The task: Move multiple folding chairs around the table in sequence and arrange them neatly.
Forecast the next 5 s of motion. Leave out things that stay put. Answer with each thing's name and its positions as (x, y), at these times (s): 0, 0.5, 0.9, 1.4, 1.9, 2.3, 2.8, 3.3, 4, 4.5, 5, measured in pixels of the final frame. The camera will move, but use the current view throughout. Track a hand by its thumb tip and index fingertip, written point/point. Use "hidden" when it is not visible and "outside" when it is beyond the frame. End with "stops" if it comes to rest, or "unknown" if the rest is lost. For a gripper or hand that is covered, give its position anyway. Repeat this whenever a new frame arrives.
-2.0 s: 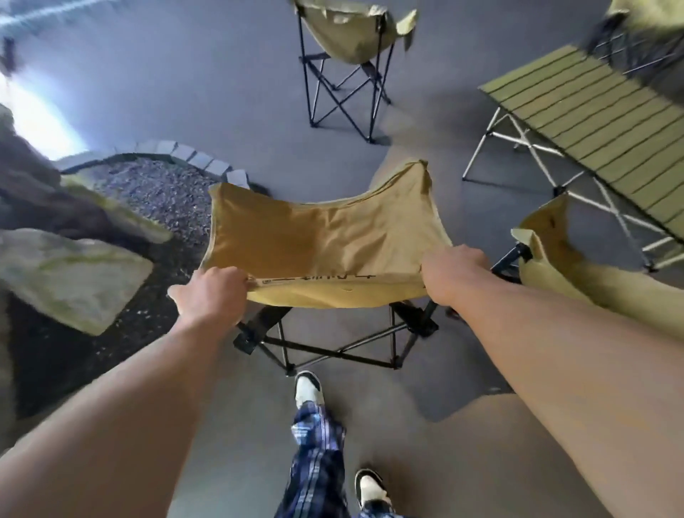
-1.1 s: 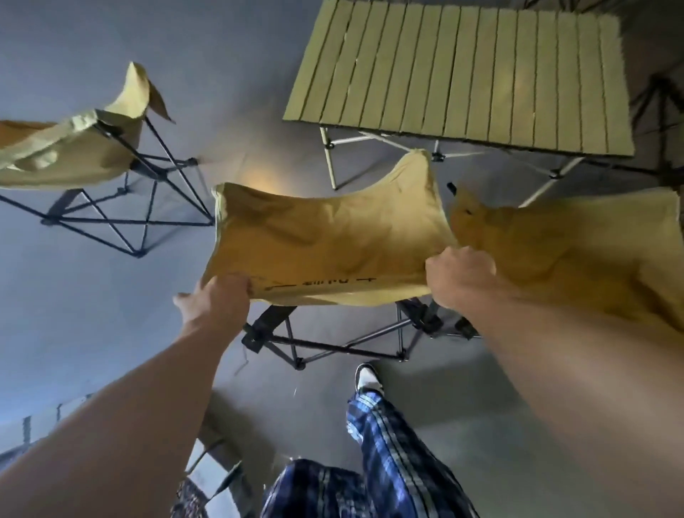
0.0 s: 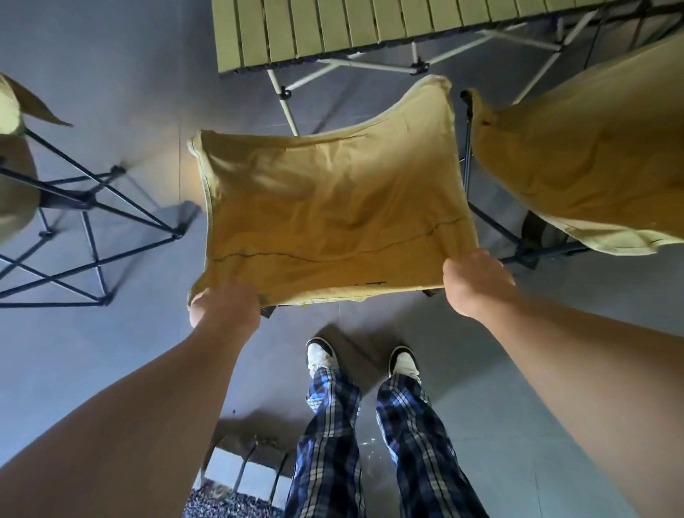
khaki folding camp chair: (333, 208) (330, 217) (306, 216) stops
khaki folding camp chair: (19, 171) (19, 171) (19, 171) (19, 171) outside outside outside outside (67, 55) (144, 60) outside
left hand: (243, 304)/(235, 302) (227, 319)/(219, 309) (218, 288)/(214, 287) outside outside outside outside outside outside outside outside
right hand: (467, 284)/(463, 278) (458, 301)/(451, 296) (336, 273)/(381, 273) outside outside outside outside outside outside unknown

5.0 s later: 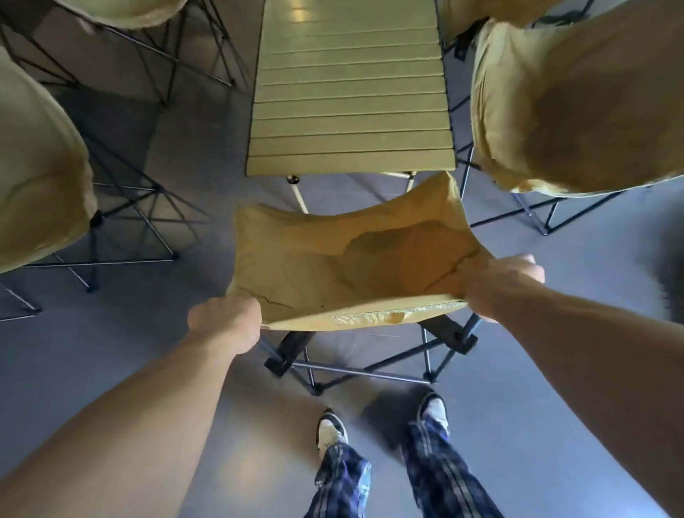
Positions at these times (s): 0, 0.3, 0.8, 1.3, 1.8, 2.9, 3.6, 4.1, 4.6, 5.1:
khaki folding camp chair: (358, 262) (351, 279) (358, 284) (353, 287) (349, 294) stops
khaki folding camp chair: (37, 176) (37, 176) (37, 176) (37, 176) (37, 176) (37, 176) (37, 176) (37, 176) (37, 176) outside
left hand: (236, 325)/(239, 318) (237, 380)/(245, 373) (250, 399)/(255, 386) (246, 411)/(250, 392) (271, 408)/(250, 407) outside outside outside outside outside
right hand: (490, 300)/(496, 280) (461, 377)/(472, 360) (477, 415)/(481, 390) (474, 420)/(478, 397) (369, 410)/(408, 406) outside outside outside outside outside

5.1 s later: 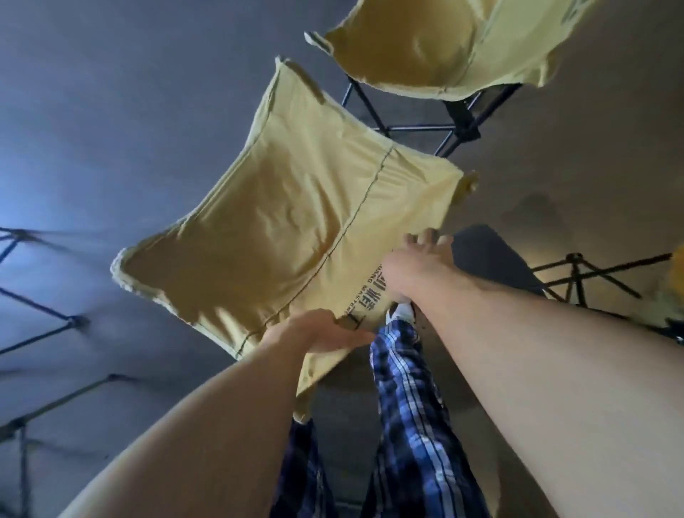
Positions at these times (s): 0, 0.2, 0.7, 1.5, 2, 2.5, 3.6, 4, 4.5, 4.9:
khaki folding camp chair: (294, 219) (292, 233) (249, 330) (187, 477) (159, 399) (141, 380) (156, 408) stops
left hand: (377, 333)/(332, 324) (346, 357)/(336, 346) (305, 512)/(308, 483) outside (266, 478)/(258, 467) (251, 442)/(245, 435) outside outside outside outside
right hand: (407, 277)/(398, 258) (414, 279)/(397, 262) (351, 366)/(329, 347) (235, 403)/(219, 394) (146, 265)/(152, 269) (125, 233)/(133, 242) outside outside outside outside

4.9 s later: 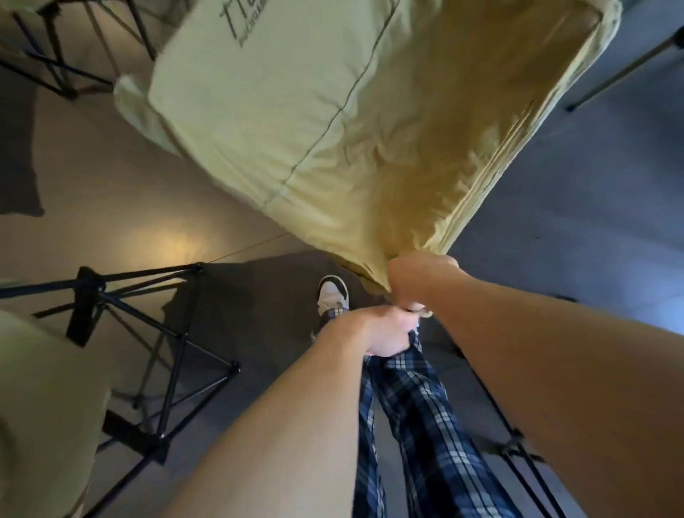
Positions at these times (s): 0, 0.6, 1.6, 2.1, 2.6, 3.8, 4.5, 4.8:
khaki folding camp chair with torn corner: (374, 128) (426, 7) (645, 152) outside outside outside hidden hidden
left hand: (403, 330)/(405, 328) (238, 101)/(271, 84) (378, 118)/(401, 116) (438, 162)/(441, 171) (430, 111)/(430, 128) outside outside outside
right hand: (408, 291)/(406, 295) (321, 150)/(343, 162) (522, 372)/(504, 354) (572, 442)/(557, 413) (543, 405)/(532, 376) outside outside outside

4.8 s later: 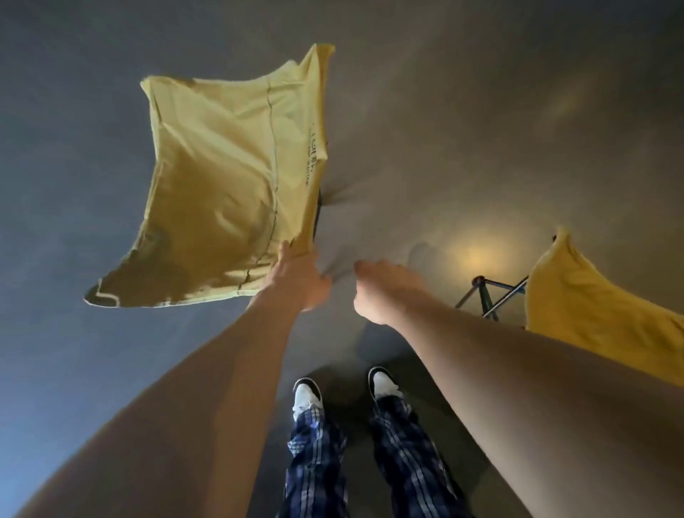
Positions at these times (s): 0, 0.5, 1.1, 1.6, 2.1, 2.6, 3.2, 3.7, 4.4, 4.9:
khaki folding camp chair: (230, 192) (259, 241) (344, 356) (341, 386) (408, 450) (655, 341) hidden hidden hidden hidden
left hand: (324, 274)/(312, 249) (396, 335)/(381, 321) outside outside outside unknown
right hand: (367, 287)/(363, 276) (439, 336)/(434, 322) (471, 462)/(454, 450) outside outside outside unknown

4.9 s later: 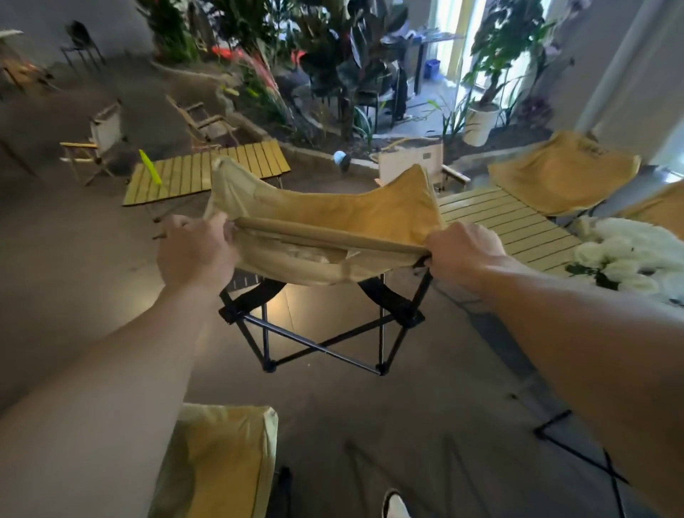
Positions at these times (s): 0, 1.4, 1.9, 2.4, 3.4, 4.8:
khaki folding camp chair: (326, 224) (448, 308) (450, 323) (453, 331) (399, 302) hidden
khaki folding camp chair: (219, 465) (219, 465) (219, 465) (219, 465) (219, 465) (215, 493)
left hand: (228, 220)/(221, 231) (389, 305)/(386, 308) (379, 308)/(379, 316) (381, 314)/(379, 322) (283, 321)/(280, 313) outside
right hand: (434, 253)/(438, 256) (475, 407)/(470, 410) (462, 436)/(458, 442) (457, 452)/(455, 455) (358, 314)/(357, 317) (72, 433)/(73, 430)

